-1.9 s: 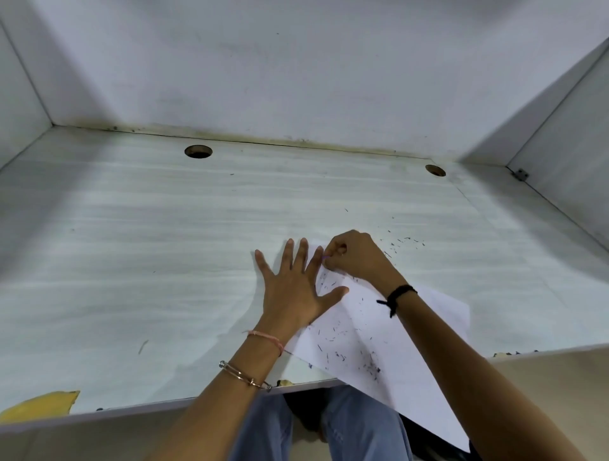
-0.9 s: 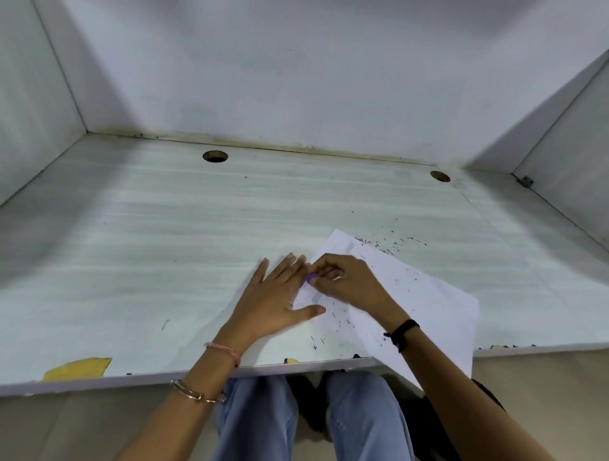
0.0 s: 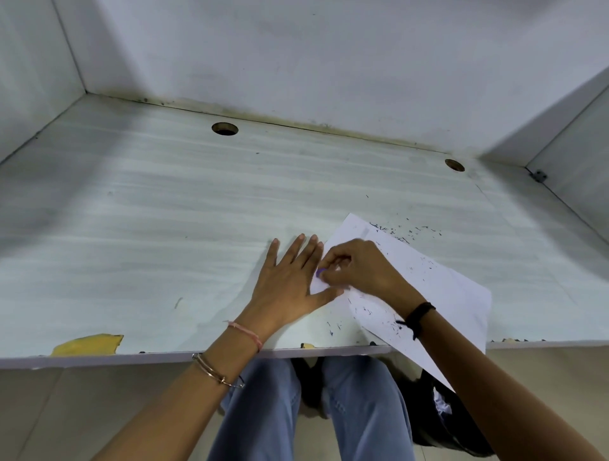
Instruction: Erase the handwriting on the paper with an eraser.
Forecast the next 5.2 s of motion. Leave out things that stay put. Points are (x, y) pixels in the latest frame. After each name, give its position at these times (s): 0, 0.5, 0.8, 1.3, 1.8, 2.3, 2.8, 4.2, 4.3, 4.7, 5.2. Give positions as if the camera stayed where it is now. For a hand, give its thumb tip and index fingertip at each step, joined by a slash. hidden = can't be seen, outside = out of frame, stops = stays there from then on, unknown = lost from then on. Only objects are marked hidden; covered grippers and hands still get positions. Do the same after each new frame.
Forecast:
small purple eraser: (320, 272) (315, 280) (314, 281) (315, 278) (323, 262) (332, 262) (334, 271) (336, 249) (334, 252) (333, 254) (330, 264)
left hand: (338, 287)/(320, 238) (339, 288)/(320, 239) (339, 288)/(321, 239) (343, 290)/(321, 239) (342, 289)/(322, 239) (341, 288)/(320, 238) (340, 289)/(321, 239) (349, 279)/(332, 234) stops
right hand: (323, 276)/(320, 275) (319, 285)/(318, 282) (319, 285)/(317, 284) (320, 281)/(319, 279) (324, 269)/(323, 267) (333, 267)/(331, 266) (337, 275)/(335, 273) (337, 255)/(337, 255) (337, 256)/(337, 257) (336, 257)/(334, 258) (333, 266)/(332, 265)

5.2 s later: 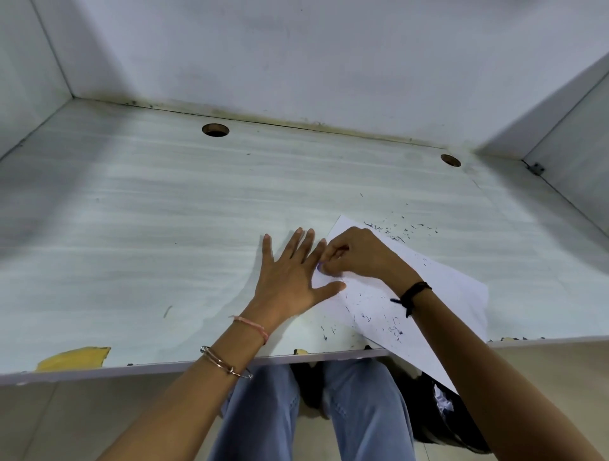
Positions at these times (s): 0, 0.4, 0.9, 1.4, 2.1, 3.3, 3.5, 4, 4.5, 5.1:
small purple eraser: (323, 266) (331, 250) (341, 246) (351, 257) (334, 255) (339, 242) (335, 248) (342, 238) (341, 243) (340, 237)
left hand: (344, 282)/(325, 234) (343, 282)/(324, 235) (342, 283)/(324, 235) (340, 277)/(325, 243) (353, 274)/(331, 227) (352, 272)/(332, 227) (353, 272)/(331, 227) (351, 271)/(331, 228) (353, 259)/(333, 219) (354, 259)/(331, 220)
right hand: (326, 268)/(325, 267) (335, 251)/(333, 252) (343, 251)/(341, 250) (353, 256)/(352, 257) (339, 259)/(334, 256) (341, 246)/(340, 244) (338, 254)/(336, 253) (345, 243)/(342, 241) (343, 247)/(340, 244) (344, 238)/(341, 237)

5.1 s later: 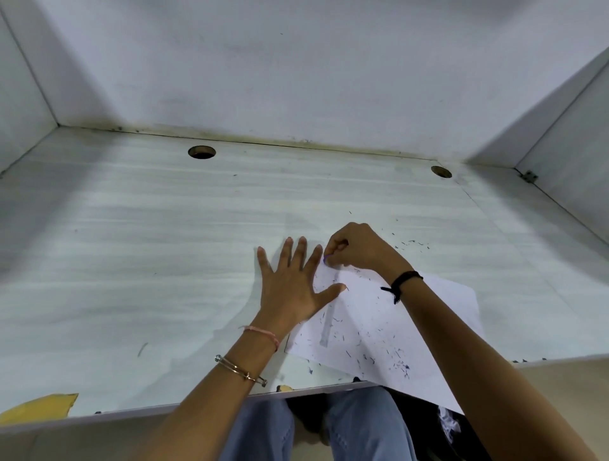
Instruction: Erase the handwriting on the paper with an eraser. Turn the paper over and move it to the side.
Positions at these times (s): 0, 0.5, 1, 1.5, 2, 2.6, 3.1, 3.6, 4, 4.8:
white sheet of paper: (384, 321) (384, 323) (383, 317) (392, 318) (390, 312) (393, 304) (390, 309) (385, 302) (397, 290) (469, 213)
small purple eraser: (326, 259) (324, 261) hidden hidden hidden (402, 210) (408, 211) stops
dark eraser crumbs: (367, 344) (367, 344) (367, 344) (367, 344) (367, 344) (367, 344) (367, 344) (367, 344) (390, 311) (404, 314)
left hand: (341, 282)/(318, 240) (342, 283)/(318, 240) (340, 281)/(315, 240) (333, 278)/(317, 244) (328, 270)/(319, 245) (334, 269)/(320, 244) (328, 268)/(319, 244) (314, 264)/(309, 240) (313, 255)/(312, 230) (353, 202)/(366, 201)
right hand: (331, 260)/(329, 259) (329, 260)/(326, 260) (379, 244)/(371, 247) (453, 259)/(435, 249) (434, 225)/(431, 228) (410, 213)/(401, 212) (438, 251)/(435, 255) (441, 286)/(455, 281) (451, 274)/(456, 262) (502, 240)/(495, 233)

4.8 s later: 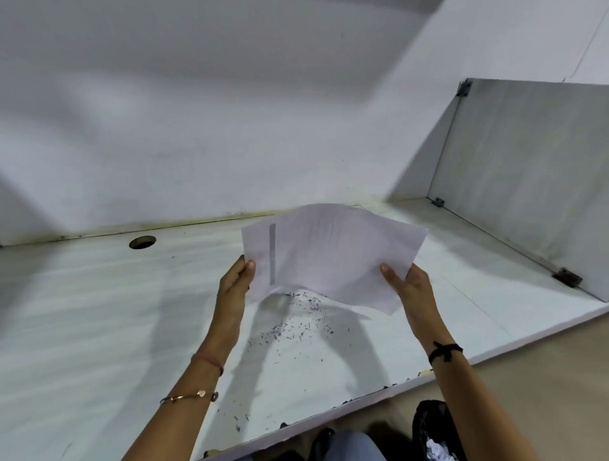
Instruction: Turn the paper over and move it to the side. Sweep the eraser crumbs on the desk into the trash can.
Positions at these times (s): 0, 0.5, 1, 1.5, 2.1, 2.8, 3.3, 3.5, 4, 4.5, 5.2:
white sheet of paper: (328, 255) (309, 255) (245, 259) (112, 333) outside outside stops
trash can with black liner: (438, 435) (438, 435) (438, 435) (438, 435) (438, 435) (438, 435) (438, 435) (438, 435) (458, 454) (453, 458) outside
left hand: (255, 263)/(265, 259) (238, 256)/(237, 273) (189, 212)/(180, 202) (102, 317)/(74, 291) (79, 396)/(84, 366) (196, 344)/(208, 335) (451, 401)/(465, 403) (475, 430)/(489, 436) (452, 449)/(459, 453) (429, 446)/(433, 450) outside
right hand: (382, 266)/(379, 261) (364, 266)/(363, 262) (326, 219)/(327, 225) (218, 300)/(219, 287) (115, 384)/(113, 375) (208, 339)/(205, 343) (477, 387)/(467, 389) (516, 434)/(508, 435) outside outside outside

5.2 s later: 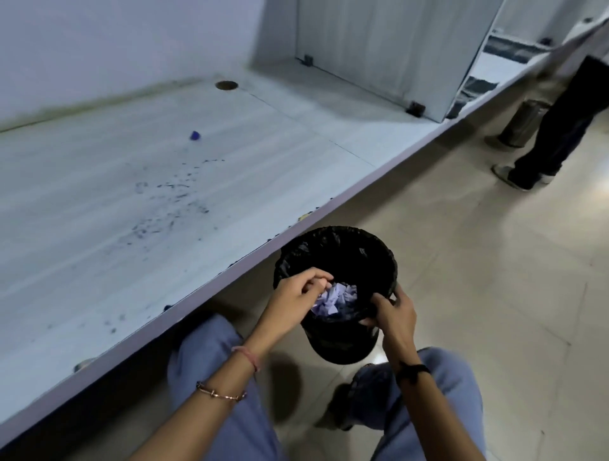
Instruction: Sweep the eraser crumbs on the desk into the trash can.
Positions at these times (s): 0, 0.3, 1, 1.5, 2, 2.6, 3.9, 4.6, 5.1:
trash can with black liner: (337, 290) (310, 315) (249, 342) (246, 340) (251, 340) (262, 332) (267, 317) (272, 314) (274, 311)
left hand: (321, 281)/(332, 280) (276, 278)/(290, 276) outside (99, 267)/(79, 239) (244, 267)/(224, 237) (259, 256)/(229, 230) (259, 253)/(256, 223) (277, 265)/(273, 227) (292, 257)/(293, 223)
right hand: (375, 298)/(375, 281) (348, 322)/(348, 303) (289, 329)/(298, 302) (285, 331)/(295, 303) (291, 325)/(296, 297) (294, 315)/(306, 287) (299, 301)/(312, 274) (305, 292)/(316, 267) (306, 286)/(312, 262)

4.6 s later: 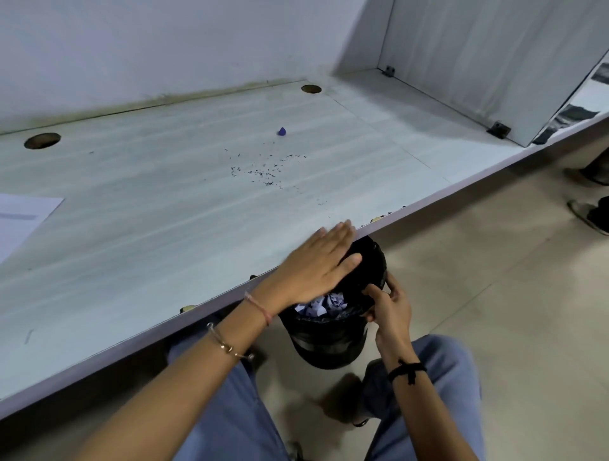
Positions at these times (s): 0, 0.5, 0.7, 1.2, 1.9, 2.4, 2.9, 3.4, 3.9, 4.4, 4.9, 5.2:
trash can with black liner: (331, 304) (334, 302) (330, 298) (328, 296) (330, 289) (330, 287) (337, 281) (340, 278) (345, 278) (345, 282) (341, 293) (343, 294)
dark eraser crumbs: (266, 171) (266, 171) (266, 171) (275, 168) (294, 160) (289, 188) (289, 188) (289, 192) (293, 194) (304, 203) (312, 217) hidden
left hand: (356, 257)/(351, 223) (370, 252)/(371, 223) (290, 195)/(279, 173) (267, 165)/(242, 151) (309, 181)/(307, 170) (284, 168)/(280, 159) (288, 153)/(289, 148) (318, 162)/(324, 154) (303, 155)/(317, 147) (291, 170)/(305, 150) (275, 168)/(269, 162) (361, 220)/(354, 205)
right hand: (367, 290)/(379, 268) (371, 284)/(377, 263) (370, 282)/(381, 260) (370, 283)/(374, 259) (367, 278)/(372, 254) (368, 273)/(368, 248) (373, 268)/(374, 244) (378, 266)/(378, 243) (383, 267)/(385, 244) (386, 275)/(389, 250) (386, 285)/(390, 259) (384, 289)/(395, 264)

